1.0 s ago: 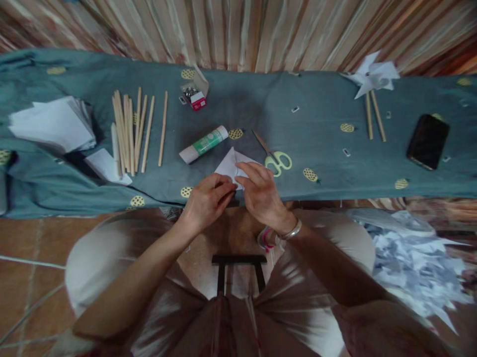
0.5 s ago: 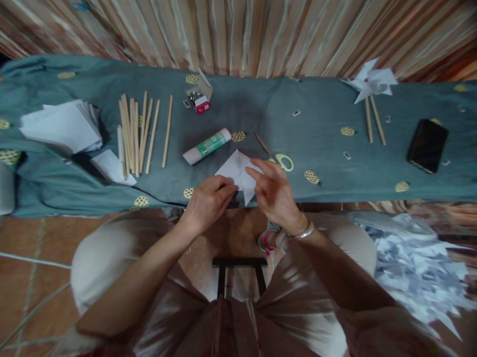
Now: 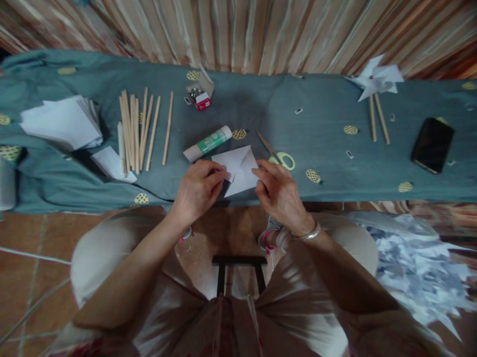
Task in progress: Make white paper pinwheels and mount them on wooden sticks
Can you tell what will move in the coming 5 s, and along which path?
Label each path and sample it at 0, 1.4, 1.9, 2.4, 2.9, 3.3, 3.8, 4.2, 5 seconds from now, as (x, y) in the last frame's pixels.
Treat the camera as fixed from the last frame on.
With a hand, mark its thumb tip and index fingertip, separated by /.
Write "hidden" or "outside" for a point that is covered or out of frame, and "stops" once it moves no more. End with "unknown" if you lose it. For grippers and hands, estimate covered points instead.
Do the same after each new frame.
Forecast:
left hand: (223, 179)/(228, 176) (235, 196)/(238, 194) (238, 201)/(242, 196) stops
right hand: (260, 182)/(250, 173) (257, 197)/(251, 185) (248, 188)/(246, 190) (245, 182)/(243, 186) (247, 192)/(248, 189) (246, 193)/(243, 189) (246, 194)/(242, 190) (247, 194)/(241, 188) (248, 192)/(232, 184)

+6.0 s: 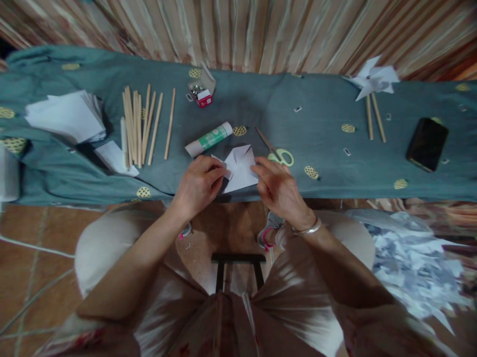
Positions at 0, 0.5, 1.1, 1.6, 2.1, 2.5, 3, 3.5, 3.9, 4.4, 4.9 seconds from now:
left hand: (222, 176)/(228, 175) (238, 191)/(239, 187) (235, 190)/(237, 190) (233, 191)/(236, 190) (236, 195)/(243, 187) stops
right hand: (260, 182)/(247, 170) (256, 185)/(246, 179) (251, 187)/(250, 188) (252, 191)/(249, 186) (244, 178)/(242, 181) (242, 176)/(240, 179) (246, 180)/(244, 182) (246, 181)/(244, 185) (246, 182)/(242, 184) (242, 184)/(232, 178) (242, 186)/(230, 180)

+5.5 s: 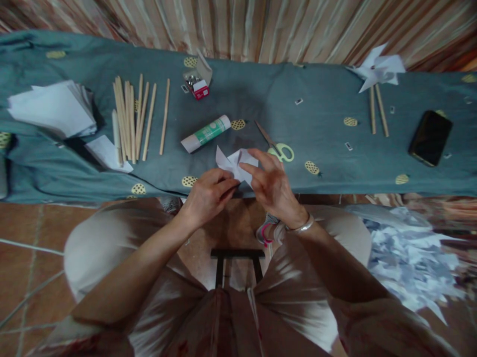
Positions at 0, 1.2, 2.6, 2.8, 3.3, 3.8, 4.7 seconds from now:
right hand: (251, 177)/(237, 167) (258, 173)/(245, 171) (242, 177)/(239, 178) (239, 174)/(236, 177) (238, 176)/(240, 173) (243, 181)/(239, 178) (239, 181)/(238, 183)

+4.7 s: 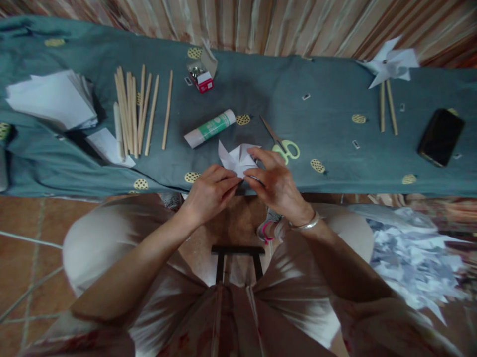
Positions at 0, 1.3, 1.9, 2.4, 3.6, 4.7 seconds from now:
white paper pinwheel: (238, 163) (237, 162) (236, 161) (233, 164) (224, 163) (223, 164)
left hand: (239, 184)/(243, 181) (237, 184)/(244, 182) (237, 185)/(241, 183) (220, 173)/(225, 171) (217, 165)/(220, 161) (223, 170)/(218, 156)
right hand: (243, 178)/(242, 179) (248, 178)/(235, 172) (244, 178)/(230, 171) (246, 183)/(232, 171) (235, 178)/(222, 170) (240, 176)/(237, 157)

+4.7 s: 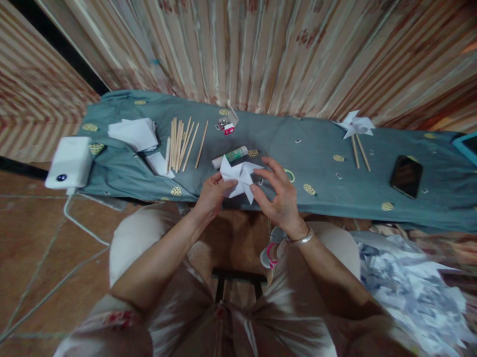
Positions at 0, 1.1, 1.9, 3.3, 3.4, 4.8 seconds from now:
right hand: (253, 186)/(251, 174) (241, 185)/(246, 188) (241, 186)/(248, 187) (240, 187)/(246, 186) (239, 187)/(246, 186) (247, 185)/(246, 185)

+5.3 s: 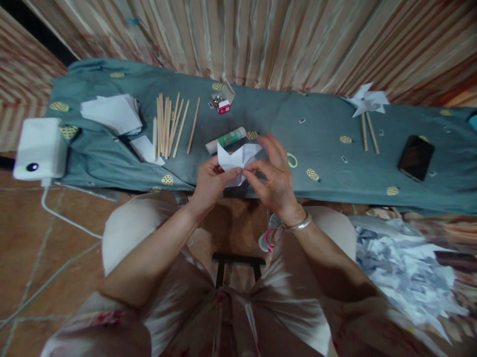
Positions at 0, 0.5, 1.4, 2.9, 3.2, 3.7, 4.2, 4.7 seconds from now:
white paper pinwheel: (238, 164) (234, 162) (236, 164) (235, 162) (236, 162) (239, 154) (237, 143) (218, 129)
left hand: (248, 170)/(239, 159) (240, 165)/(233, 158) (244, 169)/(236, 157) (242, 166)/(235, 156) (239, 165)/(231, 155) (247, 157)/(239, 145) (242, 147)/(238, 137) (219, 129)/(215, 120)
right hand: (244, 170)/(245, 171) (249, 173)/(243, 170) (246, 171)/(246, 174) (248, 170)/(246, 170) (263, 157)/(262, 157) (240, 159)/(237, 159) (238, 147)/(240, 152) (247, 108)/(244, 114)

